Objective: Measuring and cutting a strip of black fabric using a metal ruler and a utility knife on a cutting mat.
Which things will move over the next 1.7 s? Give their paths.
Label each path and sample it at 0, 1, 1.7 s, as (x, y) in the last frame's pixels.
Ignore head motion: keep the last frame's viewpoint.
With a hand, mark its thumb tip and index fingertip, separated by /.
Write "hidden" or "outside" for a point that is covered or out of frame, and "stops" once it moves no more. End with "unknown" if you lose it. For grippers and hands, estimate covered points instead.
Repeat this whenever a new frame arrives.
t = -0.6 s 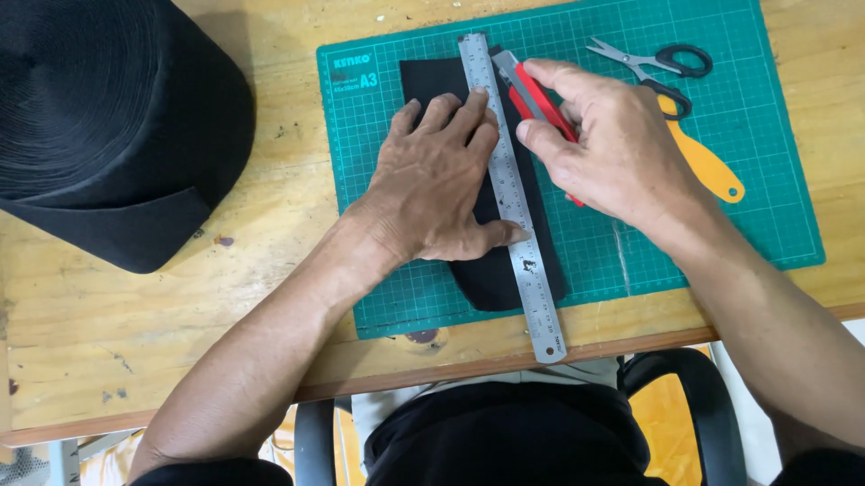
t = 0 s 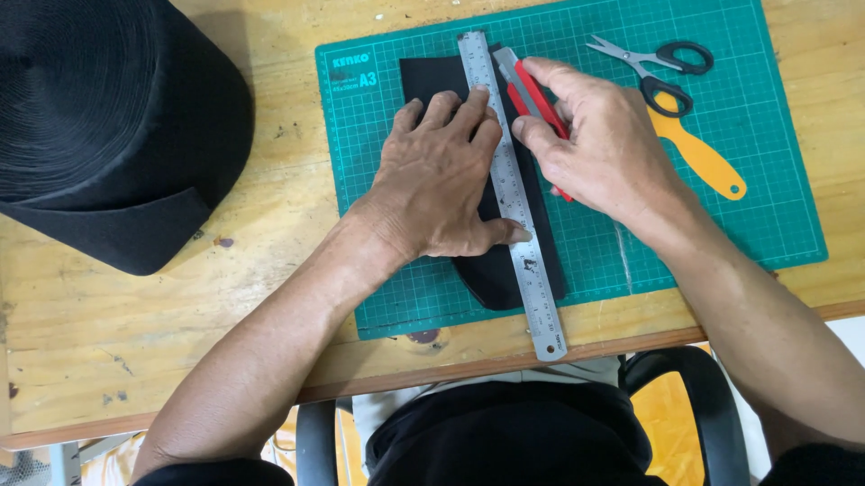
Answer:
right hand: (519, 122)/(527, 59) (504, 131)/(517, 61) (516, 142)/(512, 55)

